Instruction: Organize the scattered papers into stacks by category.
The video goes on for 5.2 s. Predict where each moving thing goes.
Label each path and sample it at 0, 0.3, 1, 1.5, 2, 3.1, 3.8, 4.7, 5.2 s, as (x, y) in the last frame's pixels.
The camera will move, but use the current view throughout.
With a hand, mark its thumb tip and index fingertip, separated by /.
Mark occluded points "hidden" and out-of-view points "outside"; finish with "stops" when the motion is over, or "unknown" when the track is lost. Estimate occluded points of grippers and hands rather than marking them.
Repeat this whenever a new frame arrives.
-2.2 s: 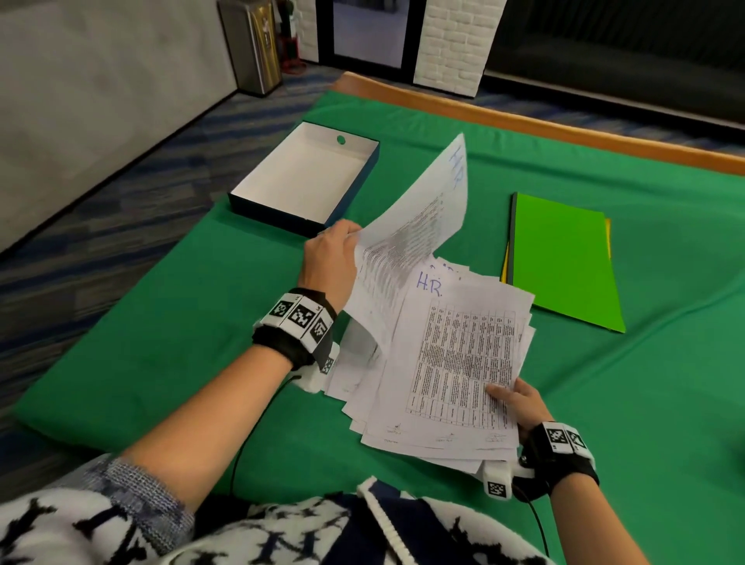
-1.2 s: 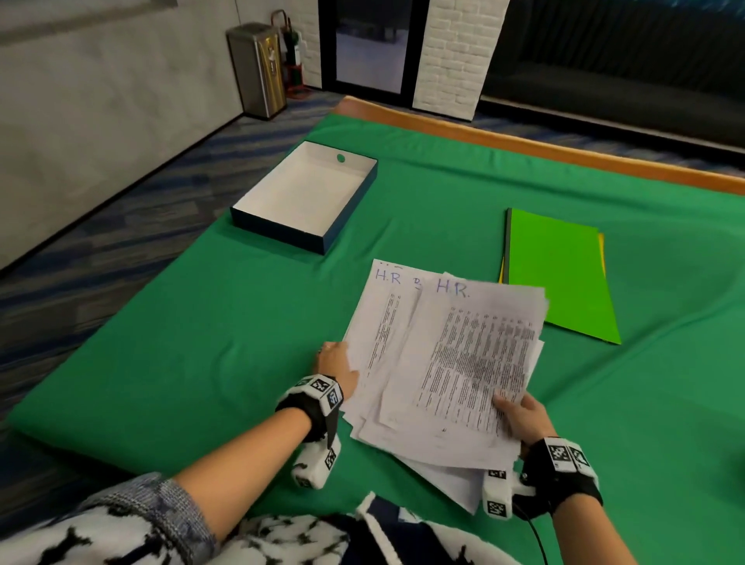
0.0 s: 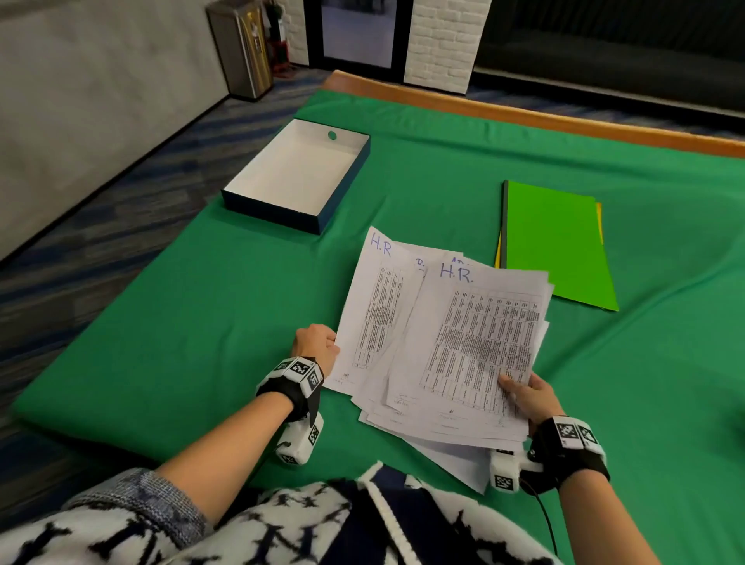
bundle of printed papers: (460, 361) (453, 361) (452, 360) (452, 358) (455, 358) (454, 376) (458, 363) (541, 326) (494, 349)
printed sheet marked H.R.: (471, 347) (462, 349) (462, 348) (463, 347) (464, 347) (461, 366) hidden hidden hidden
printed sheet marked H.R.: (378, 315) (374, 312) (371, 316) (374, 309) (381, 309) (432, 230) (470, 340) (557, 313) (505, 341)
left hand: (330, 348)/(327, 352) (324, 342)/(339, 324) (334, 352)/(334, 349) (328, 346)/(328, 339) (348, 322)/(335, 321) (358, 283)/(377, 269) (401, 352)/(397, 341) (362, 355)/(342, 325) (347, 337)/(345, 328)
right hand: (501, 379)/(499, 372) (494, 379)/(492, 373) (494, 380)/(492, 374) (494, 380)/(493, 375) (495, 380)/(494, 374) (495, 380)/(494, 374) (493, 385)/(494, 375) (562, 368)/(565, 362) (533, 387)/(537, 377)

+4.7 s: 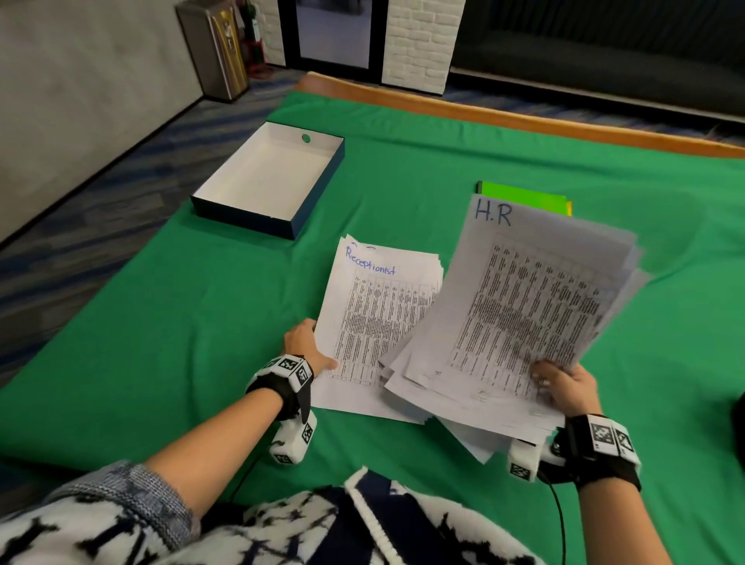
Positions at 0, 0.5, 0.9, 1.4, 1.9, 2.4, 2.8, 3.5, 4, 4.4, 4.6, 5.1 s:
bundle of printed papers: (512, 326) (469, 350) (475, 341) (428, 368) (432, 364) (430, 352) (426, 357) (423, 376) (423, 377) (425, 387) (426, 396) (433, 391)
printed sheet marked H.R.: (526, 312) (478, 341) (490, 323) hidden hidden hidden hidden hidden hidden hidden hidden hidden
left hand: (337, 361)/(317, 332) (321, 344)/(320, 334) (318, 349)/(311, 311) (319, 350)/(315, 315) (318, 352)/(320, 343) (323, 348)/(318, 333) (367, 294)/(369, 272) (376, 282)/(385, 257) (393, 302)/(383, 279) (360, 326)/(375, 326) (330, 366)/(361, 354) (357, 370)/(392, 372)
right hand: (533, 367)/(536, 361) (506, 387)/(511, 376) (507, 373)/(510, 361) (470, 377)/(475, 382) (478, 392)/(478, 387) (476, 396)/(479, 390) (470, 393)/(477, 389) (462, 392)/(473, 390) (466, 389)/(473, 388) (466, 395)/(473, 392) (473, 393)/(470, 371) (479, 398)/(481, 384)

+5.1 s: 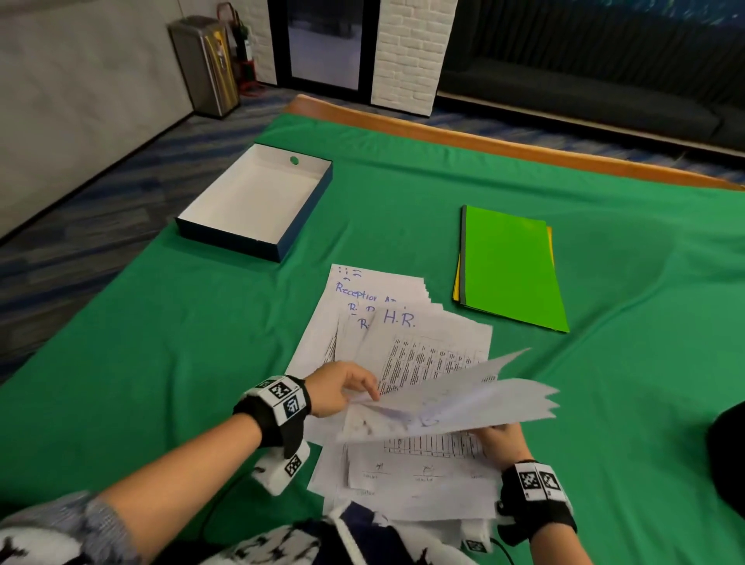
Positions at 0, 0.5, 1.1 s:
left hand: (340, 398)/(375, 401) (384, 295)/(376, 287) (401, 393)/(403, 387)
right hand: (463, 426)/(465, 411) (463, 425)/(462, 386) (471, 425)/(475, 402)

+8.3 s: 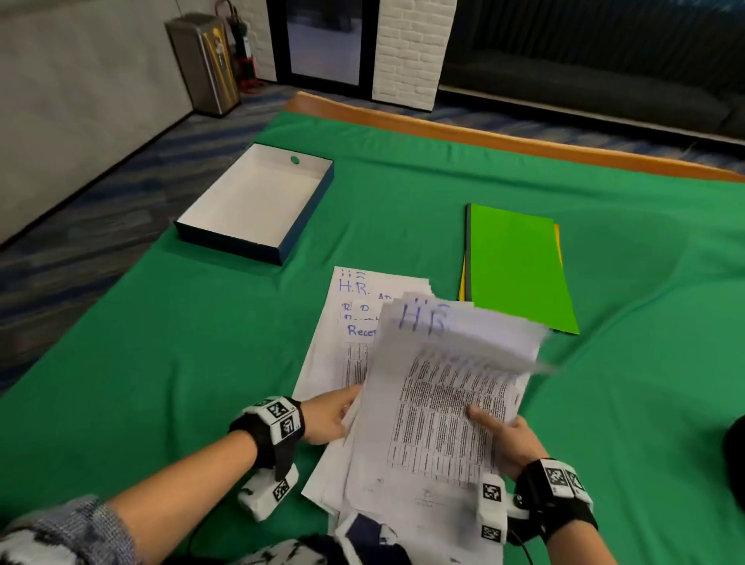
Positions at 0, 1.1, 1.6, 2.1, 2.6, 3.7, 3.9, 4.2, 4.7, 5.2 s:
bundle of printed papers: (436, 419) (438, 399) (437, 399) (445, 405) (441, 412) (431, 418) (437, 430) (438, 405) (430, 408) (430, 413)
printed sheet marked H.R.: (332, 338) (332, 338) (332, 338) (350, 336) (347, 342) (372, 233) (411, 350) (435, 431) (439, 411) (442, 412)
left hand: (350, 435)/(378, 398) (372, 349)/(389, 343) (344, 307)/(368, 325) (352, 356)/(322, 330) (322, 348)/(316, 329) (307, 251)/(292, 232) (360, 328)/(368, 308) (387, 397)/(390, 378) (376, 354)/(377, 323) (399, 346)/(402, 342)
right hand: (461, 406)/(469, 419) (465, 417)/(486, 427) (469, 424)/(468, 415) (475, 425)/(476, 428) (474, 423)/(476, 422) (466, 414)/(472, 415) (470, 407)/(477, 410) (514, 383)/(474, 391) (466, 409)/(466, 403) (469, 414)/(470, 406)

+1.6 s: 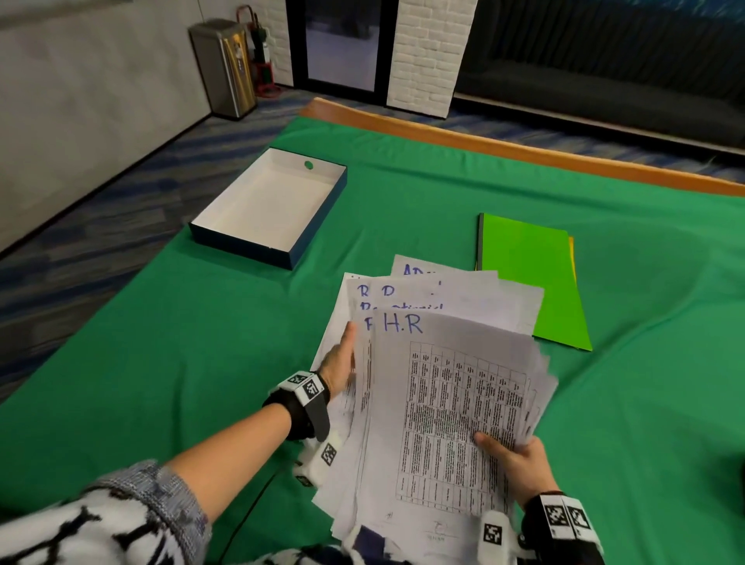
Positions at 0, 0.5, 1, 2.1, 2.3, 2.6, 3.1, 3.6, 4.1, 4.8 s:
bundle of printed papers: (445, 414) (452, 420) (448, 427) (438, 433) (444, 445) (445, 420) (437, 422) stops
printed sheet marked H.R.: (338, 320) (360, 349) (358, 357) (389, 250) (425, 373) (445, 455) (449, 432) (453, 432) hidden hidden
left hand: (354, 316)/(377, 334) (360, 365)/(330, 337) (330, 356)/(324, 336) (319, 259)/(305, 240) (369, 338)/(377, 318) (394, 409)/(397, 389) (384, 364)/(386, 332) (408, 358)/(411, 354) (415, 369)/(380, 307) (407, 343)/(404, 357)
right hand: (477, 441)/(476, 431) (483, 442)/(483, 445) (482, 440)/(484, 438) (474, 430)/(480, 431) (478, 424)/(485, 426) (525, 400)/(483, 407) (474, 425)/(475, 418) (477, 430)/(478, 422) (480, 438)/(473, 424) (475, 423)/(477, 417)

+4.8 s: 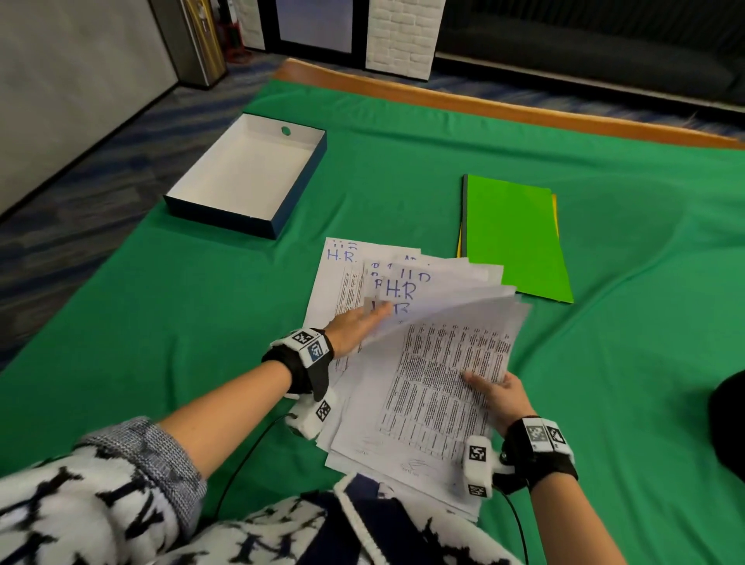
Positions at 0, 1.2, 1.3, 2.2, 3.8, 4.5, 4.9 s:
left hand: (393, 299)/(392, 316) (447, 322)/(433, 325) (433, 322)/(425, 325) (358, 339)/(360, 328) (369, 350)/(367, 336) (404, 362)/(398, 345) (362, 379)/(379, 383)
right hand: (462, 374)/(464, 369) (461, 376)/(461, 372) (462, 378)/(463, 373) (463, 382)/(463, 379) (464, 384)/(462, 377) (457, 370)/(467, 362) (460, 388)/(463, 390)

